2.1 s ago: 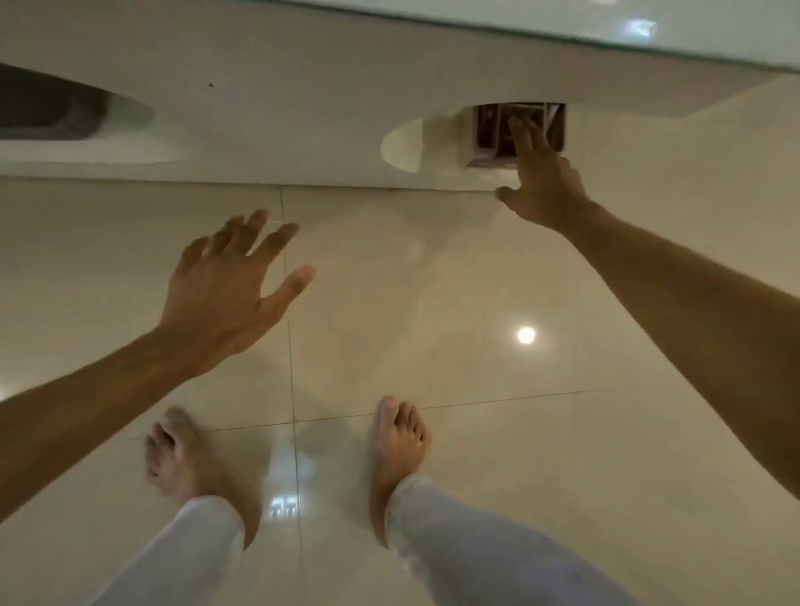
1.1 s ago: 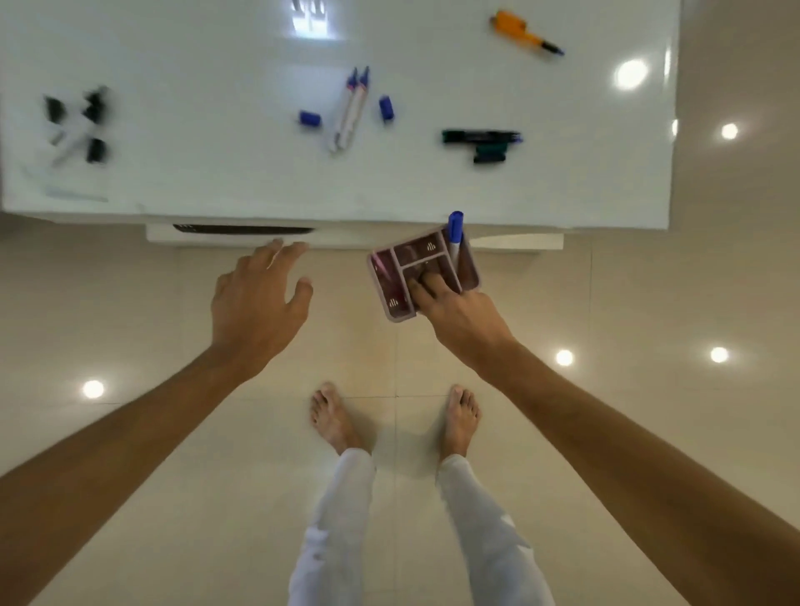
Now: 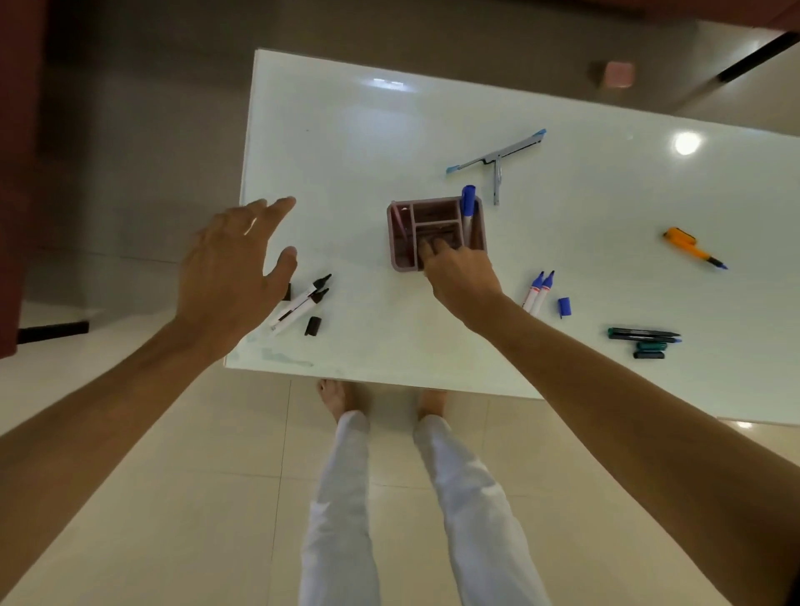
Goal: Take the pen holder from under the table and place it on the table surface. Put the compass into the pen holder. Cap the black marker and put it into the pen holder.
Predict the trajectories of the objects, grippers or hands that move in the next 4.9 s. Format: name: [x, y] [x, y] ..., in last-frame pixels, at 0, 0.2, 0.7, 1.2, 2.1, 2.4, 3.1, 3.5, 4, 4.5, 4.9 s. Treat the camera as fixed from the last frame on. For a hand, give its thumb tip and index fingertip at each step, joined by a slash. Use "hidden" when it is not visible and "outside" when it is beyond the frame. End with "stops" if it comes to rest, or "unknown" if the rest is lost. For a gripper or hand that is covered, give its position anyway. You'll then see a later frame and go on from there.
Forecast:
metal compass-like tool with blue ends: [496, 156] [496, 156] [497, 161] [519, 138] [445, 274] [452, 263] [436, 222] stops
black marker with black-and-white label: [301, 300] [301, 300] [301, 300] [301, 300] [301, 300] [301, 300] [301, 300] [301, 300] [301, 300] [291, 311] [277, 278]
black marker cap: [288, 292] [288, 292] [288, 292] [288, 292] [288, 292] [288, 292] [288, 292] [288, 292] [280, 283] [243, 281] [235, 271]
left hand: [287, 249]/[281, 197] [260, 249]/[257, 202] [299, 220]/[301, 181] [388, 136]/[387, 126] [418, 242]/[420, 260] [304, 212]/[323, 233] [224, 279]/[239, 284] [245, 306]/[247, 312] [287, 289]/[268, 288] [250, 285]/[235, 286] [242, 274]/[231, 276]
right hand: [432, 271]/[428, 245] [434, 244]/[446, 238] [545, 163]/[528, 152] [563, 114]/[551, 103] [434, 289]/[465, 250] [455, 263]/[470, 254] [450, 208]/[466, 198] [358, 301]/[357, 297] [325, 283]/[319, 284] [337, 296]/[326, 302] [312, 278]/[304, 276]

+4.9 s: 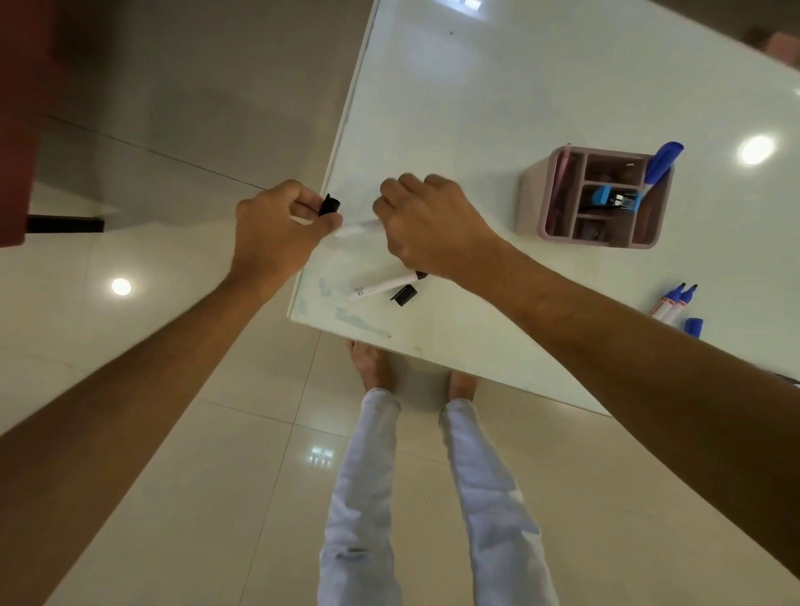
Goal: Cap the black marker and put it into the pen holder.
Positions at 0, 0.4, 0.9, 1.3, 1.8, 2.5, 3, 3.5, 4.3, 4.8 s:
black marker with black-and-white label: [372, 225] [509, 177] [527, 243] [554, 258] [570, 276] [667, 139] [596, 164] stops
black marker cap: [329, 206] [363, 203] [458, 224] [505, 244] [540, 260] [728, 111] [617, 153] stops
black marker with white barrel: [386, 286] [386, 286] [386, 286] [386, 286] [386, 286] [386, 286] [386, 286] [385, 288] [559, 278] [571, 297]
black marker cap: [404, 295] [404, 295] [404, 295] [404, 295] [404, 295] [404, 295] [404, 295] [404, 295] [415, 296] [444, 289]
left hand: [340, 212]/[322, 211] [370, 210]/[378, 194] [448, 223]/[468, 217] [503, 237]/[508, 241] [538, 249]/[541, 258] [453, 148]/[463, 176] [373, 223]/[386, 224] [398, 327]/[379, 339] [429, 297]/[420, 271] [455, 276]/[475, 284]
right hand: [420, 234]/[412, 230] [497, 179]/[503, 170] [528, 248]/[522, 234] [553, 262]/[547, 251] [565, 268]/[564, 267] [675, 131]/[667, 153] [662, 162]/[672, 149] [429, 287]/[412, 280] [528, 281]/[546, 280] [561, 302]/[559, 296]

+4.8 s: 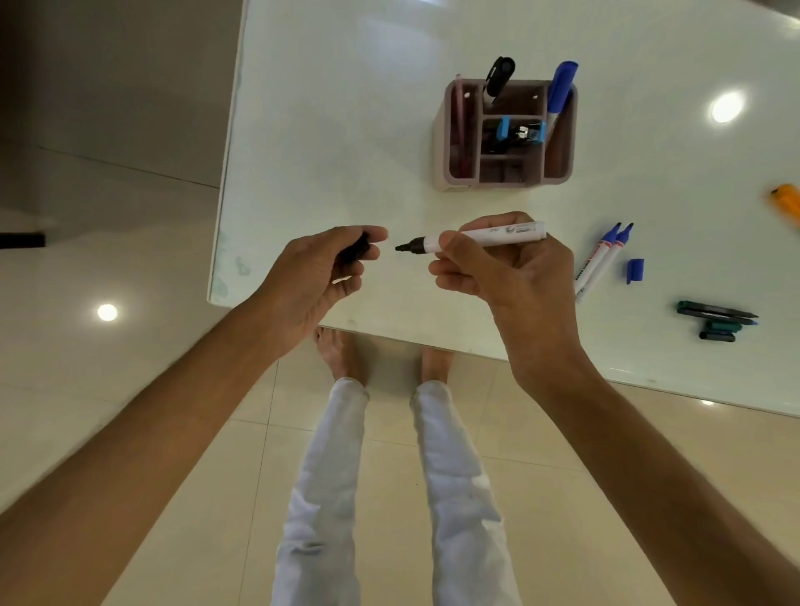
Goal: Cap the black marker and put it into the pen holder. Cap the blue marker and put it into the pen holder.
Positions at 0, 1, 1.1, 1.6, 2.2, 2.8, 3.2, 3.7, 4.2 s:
black marker with white barrel: [475, 237] [499, 229] [506, 232] [591, 81] [512, 93] stops
black marker cap: [354, 249] [437, 224] [462, 204] [674, 35] [517, 65] stops
blue marker with white barrel: [594, 260] [594, 260] [594, 260] [594, 260] [594, 260] [594, 260] [594, 260] [586, 253] [530, 284]
blue marker cap: [557, 268] [557, 268] [557, 268] [557, 268] [557, 268] [557, 268] [557, 268] [529, 241] [495, 246]
left hand: [359, 232]/[383, 239] [439, 171]/[443, 224] [451, 162]/[453, 212] outside/[419, 49] [384, 45]/[418, 116] [520, 208]/[503, 253] [574, 275]/[554, 249] [554, 241]/[544, 230] [515, 234]/[509, 227]
right hand: [455, 239]/[462, 237] [464, 227]/[474, 230] [474, 214]/[486, 223] [615, 57]/[605, 84] [573, 94]/[575, 79] [621, 353]/[617, 352] [651, 310]/[645, 309] [598, 252]/[608, 240] [555, 287]/[541, 281]

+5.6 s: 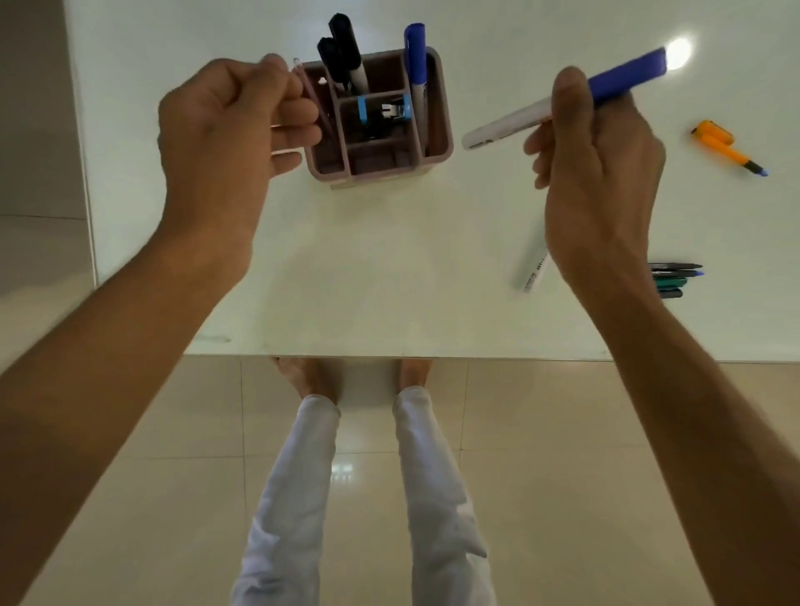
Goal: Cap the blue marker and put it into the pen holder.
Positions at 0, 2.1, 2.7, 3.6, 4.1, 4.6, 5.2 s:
blue marker with white barrel: [540, 112] [428, 82] stops
blue marker cap: [631, 74] [435, 33] stops
blue marker with white barrel: [539, 269] [539, 269] [539, 276] [552, 254] [468, 244] [526, 73] [434, 100]
blue marker cap: [564, 239] [564, 239] [564, 239] [528, 197] [438, 221] [570, 30] [450, 63]

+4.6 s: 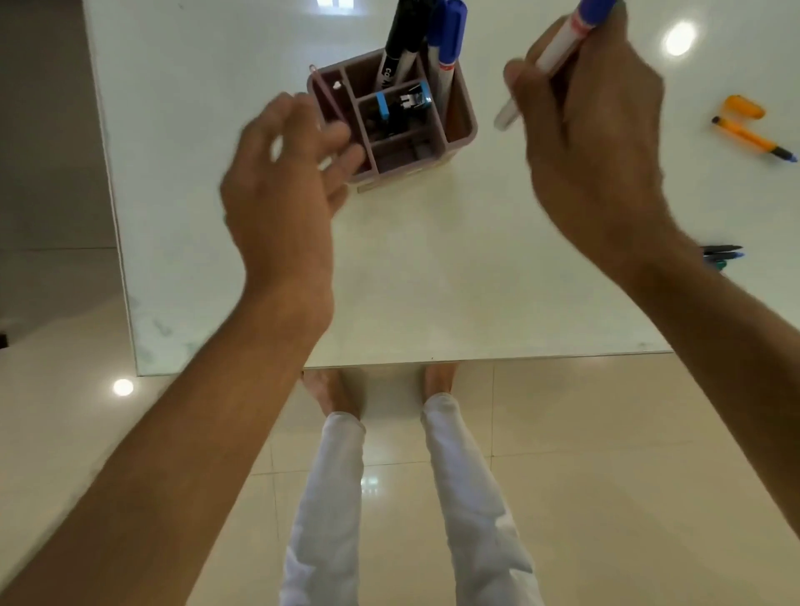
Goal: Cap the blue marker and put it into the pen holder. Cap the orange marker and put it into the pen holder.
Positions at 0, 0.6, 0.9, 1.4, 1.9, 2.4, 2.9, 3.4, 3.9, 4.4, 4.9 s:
blue marker with white barrel: [550, 60] [453, 101] stops
blue marker cap: [596, 10] [468, 59] stops
orange pen: [754, 139] [754, 139] [754, 139] [754, 139] [754, 139] [754, 139] [754, 167] [776, 213] [572, 206] [450, 196] [405, 200]
orange pen cap: [745, 106] [745, 106] [745, 106] [745, 106] [745, 106] [745, 106] [720, 128] [609, 157] [404, 229] [324, 175] [310, 161]
left hand: [310, 120]/[307, 111] [265, 134]/[316, 146] [431, 142]/[450, 171] [643, 243]/[625, 251] [688, 249]/[663, 243] [703, 175]/[683, 171] [729, 119]/[725, 114] [598, 143]/[625, 158] [404, 187]/[420, 188] [296, 147]/[312, 163] [317, 148]/[316, 159]
right hand: [529, 66]/[545, 69] [490, 76]/[501, 70] [586, 204]/[577, 204] outside/[797, 301] outside/[797, 285] outside/[795, 183] [794, 180]/[795, 183] outside/[786, 197] [581, 188]/[568, 187] [447, 179]/[433, 170] [379, 168]/[364, 162]

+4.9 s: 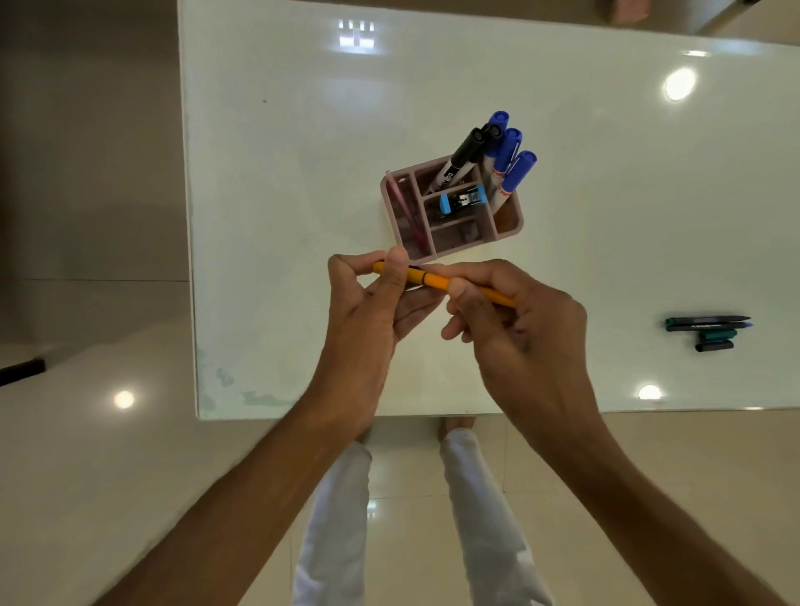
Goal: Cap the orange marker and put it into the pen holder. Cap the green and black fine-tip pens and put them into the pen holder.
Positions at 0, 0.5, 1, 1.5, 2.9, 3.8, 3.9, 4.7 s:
orange pen: [462, 287] [401, 219] [408, 211] stops
orange pen cap: [400, 271] [372, 186] [396, 183] stops
fine-tip pen with green end: [706, 320] [706, 320] [706, 320] [706, 320] outside outside outside [787, 367]
green pen cap: [716, 335] [716, 335] [716, 335] [716, 335] [716, 335] [739, 333] [784, 319] [734, 296]
left hand: [399, 253]/[394, 257] [396, 188]/[360, 170] [568, 306]/[561, 284] [689, 350]/[676, 325] [742, 345]/[744, 317] [749, 344]/[779, 319] [797, 346]/outside [776, 317]/[731, 281]
right hand: [457, 279]/[442, 270] [566, 273]/[575, 247] [654, 382]/[636, 373] outside/[799, 361] outside outside outside outside

